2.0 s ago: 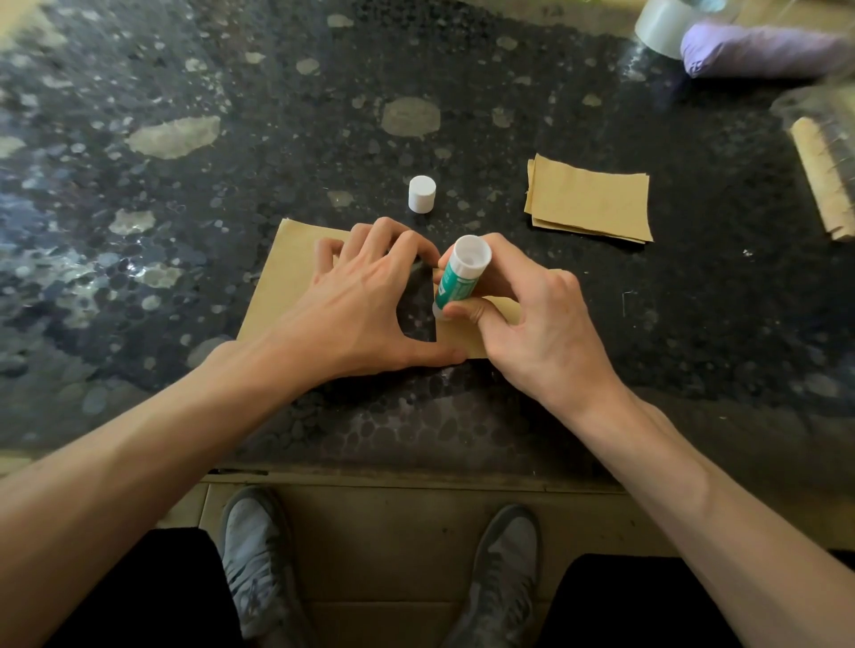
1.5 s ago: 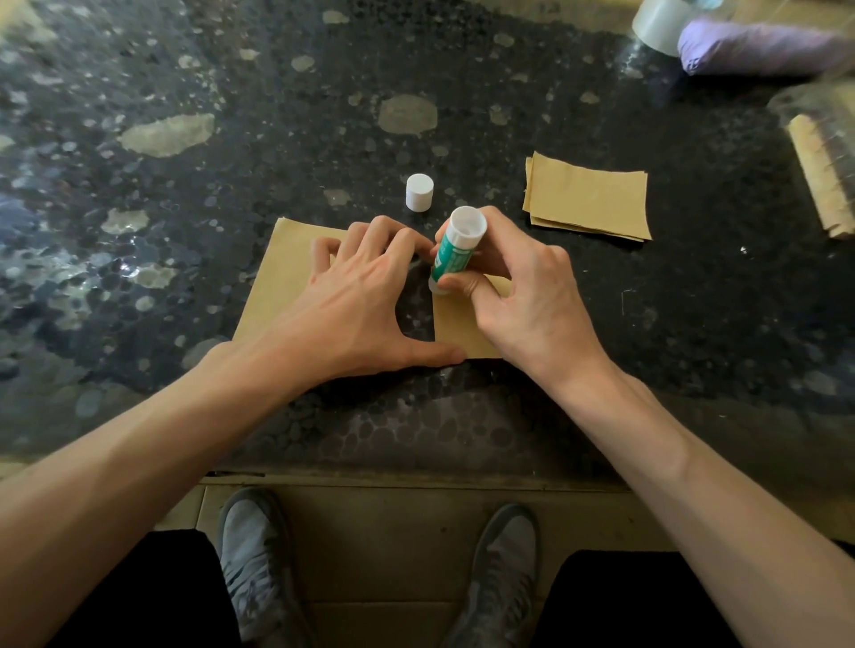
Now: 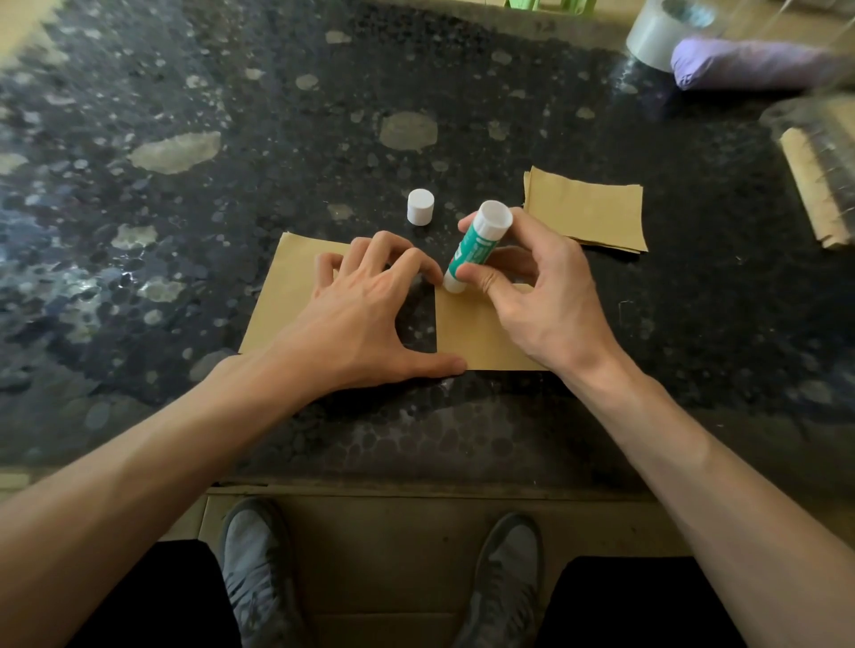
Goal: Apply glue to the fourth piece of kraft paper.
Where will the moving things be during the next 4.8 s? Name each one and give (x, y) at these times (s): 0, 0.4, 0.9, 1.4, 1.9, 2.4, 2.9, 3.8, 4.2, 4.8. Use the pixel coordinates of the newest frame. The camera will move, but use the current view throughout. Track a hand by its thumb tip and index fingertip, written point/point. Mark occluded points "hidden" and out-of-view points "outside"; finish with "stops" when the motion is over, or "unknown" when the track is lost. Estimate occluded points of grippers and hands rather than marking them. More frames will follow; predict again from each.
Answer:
green and white glue stick: (476, 246) (462, 251) (482, 257) (500, 256) (520, 254) (532, 257) (551, 254) (582, 256) (601, 255) (519, 265)
right hand: (456, 265)/(465, 223) (449, 274)/(465, 236) (473, 280)/(480, 241) (487, 278)/(499, 243) (499, 272)/(524, 241) (517, 279)/(533, 244) (526, 275)/(553, 244) (559, 278)/(585, 244) (576, 270)/(598, 243) (500, 281)/(512, 245)

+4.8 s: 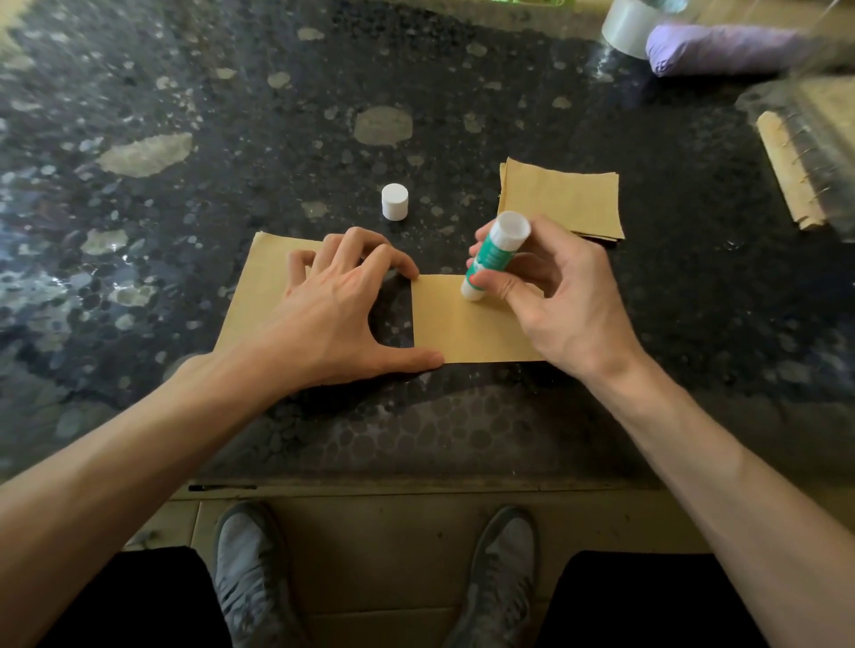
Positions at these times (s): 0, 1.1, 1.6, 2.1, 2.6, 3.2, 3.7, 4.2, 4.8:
green and white glue stick: (493, 257) (522, 257) (543, 256) (561, 257) (509, 252) (494, 266) (504, 288) (511, 286) (513, 259)
right hand: (475, 273)/(486, 236) (498, 274)/(521, 242) (521, 276)/(540, 241) (541, 275)/(559, 244) (492, 267)/(496, 225) (474, 286)/(493, 249) (490, 310)/(490, 264) (493, 307)/(507, 270) (498, 273)/(523, 252)

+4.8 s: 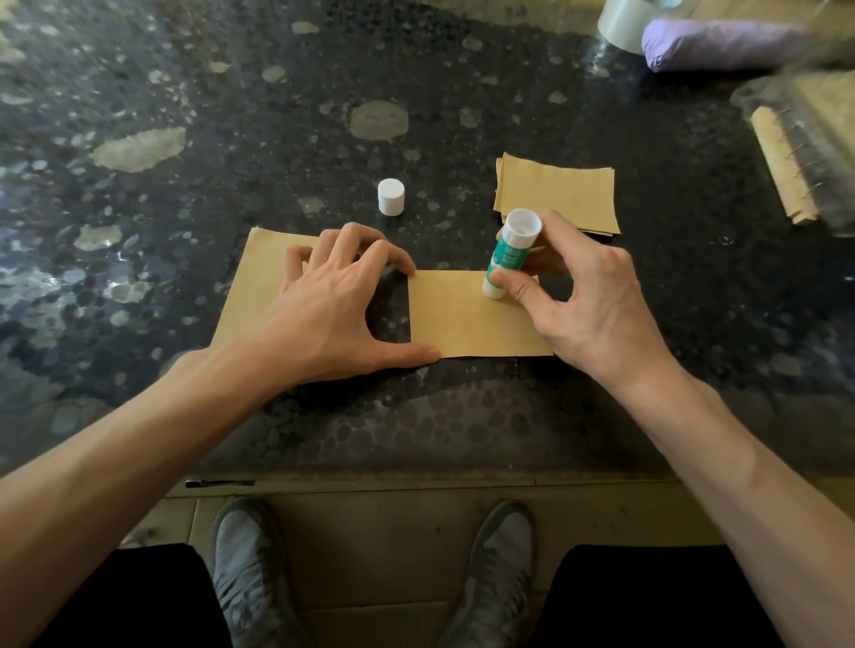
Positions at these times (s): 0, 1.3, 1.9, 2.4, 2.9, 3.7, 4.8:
green and white glue stick: (509, 254) (529, 286) (573, 246) (489, 265) (516, 268) (556, 266) (486, 261)
right hand: (495, 267)/(519, 247) (515, 307)/(519, 262) (554, 259)/(567, 236) (461, 278)/(480, 242) (494, 282)/(510, 254) (532, 280)/(556, 246) (468, 275)/(482, 236)

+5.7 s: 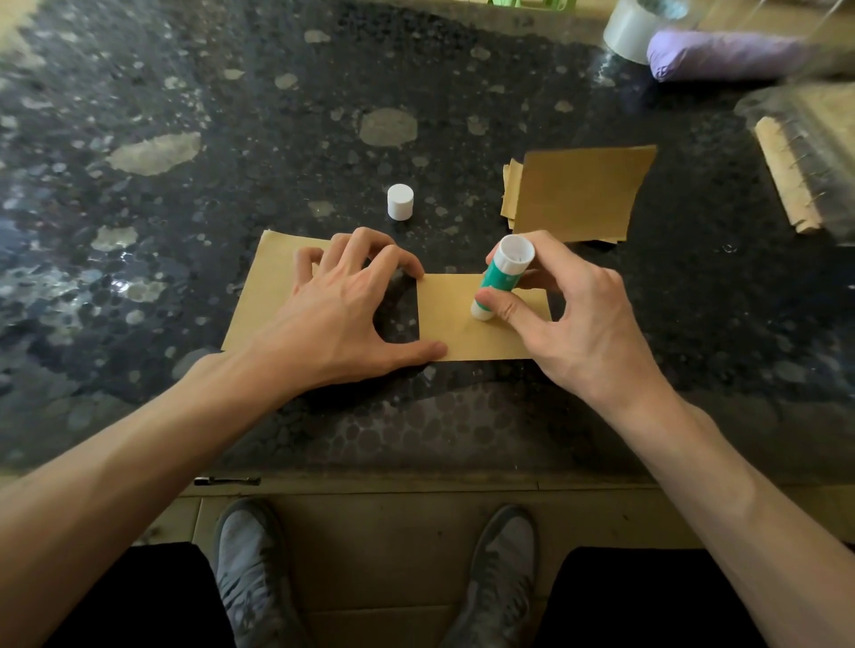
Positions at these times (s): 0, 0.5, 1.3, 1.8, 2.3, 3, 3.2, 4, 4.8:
green and white glue stick: (500, 277) (528, 275) (555, 273) (575, 274) (569, 252) (523, 286) (530, 284) (563, 283) (575, 246)
right hand: (475, 293)/(494, 255) (508, 290)/(524, 246) (530, 287)/(554, 251) (554, 291)/(563, 257) (553, 264)/(562, 221) (517, 301)/(514, 258) (511, 299)/(528, 253) (548, 304)/(559, 264) (560, 250)/(574, 224)

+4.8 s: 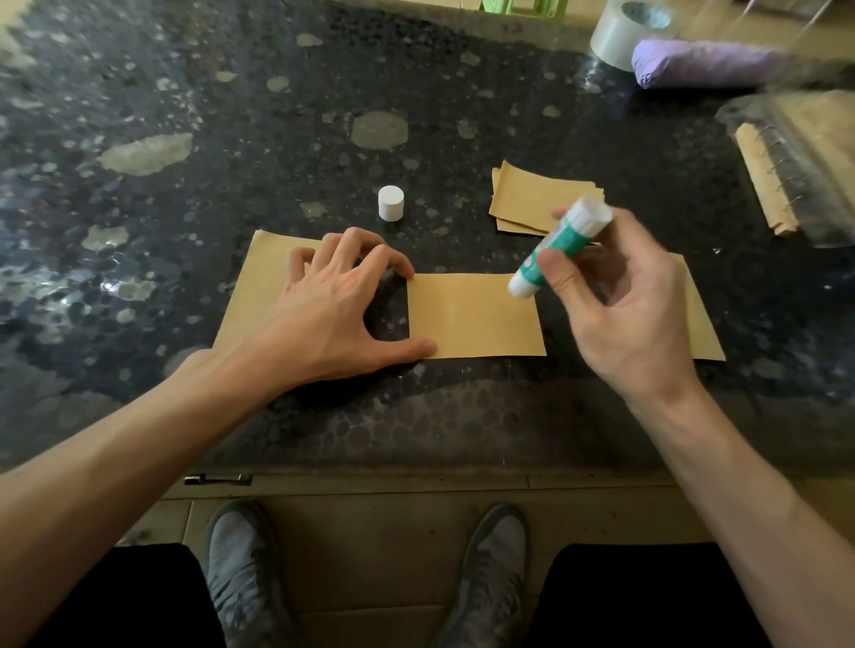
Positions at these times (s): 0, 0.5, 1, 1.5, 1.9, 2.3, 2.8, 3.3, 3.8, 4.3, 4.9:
green and white glue stick: (560, 246) (429, 282) (424, 285) (436, 285) (436, 292) (433, 304) (433, 316) (441, 318) (456, 273) (432, 295) (437, 311)
left hand: (435, 348)/(409, 275) (434, 342)/(406, 270) (420, 342)/(409, 271) (408, 316)/(411, 269) (385, 300)/(406, 264) stops
right hand: (545, 250)/(559, 225) (415, 296)/(427, 262) (409, 303)/(418, 269) (419, 303)/(428, 274) (418, 307)/(429, 277) (422, 323)/(420, 286) (437, 335)/(418, 303) (440, 336)/(425, 309) (447, 293)/(440, 253) (410, 312)/(417, 273) (422, 331)/(418, 292)

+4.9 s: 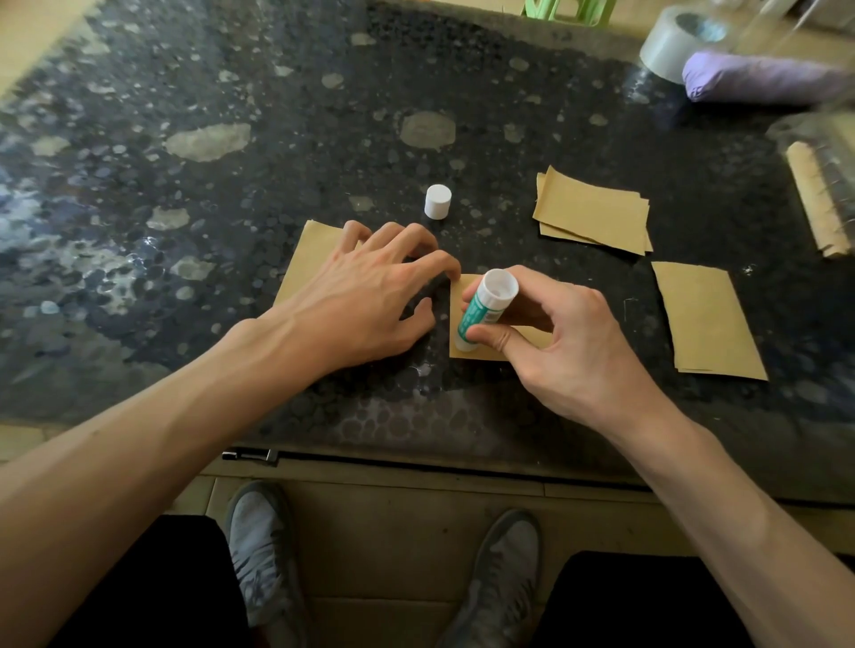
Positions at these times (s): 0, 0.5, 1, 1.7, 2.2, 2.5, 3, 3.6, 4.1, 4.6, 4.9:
green and white glue stick: (484, 309) (519, 290) (472, 283) (474, 310) (488, 327) (562, 257) (494, 281) (493, 294) (496, 308) (495, 318) (500, 326)
left hand: (429, 299)/(451, 265) (428, 299)/(452, 266) (430, 301)/(447, 264) (430, 301)/(450, 265) (428, 299)/(450, 266) (455, 315)/(455, 271) (461, 332)/(455, 274) stops
right hand: (467, 328)/(466, 289) (513, 301)/(505, 276) (456, 298)/(466, 264) (459, 330)/(459, 293) (484, 344)/(476, 310) (561, 265)/(556, 243) (481, 299)/(483, 258) (478, 312)/(479, 275) (477, 329)/(484, 285) (487, 340)/(479, 300) (491, 348)/(483, 312)

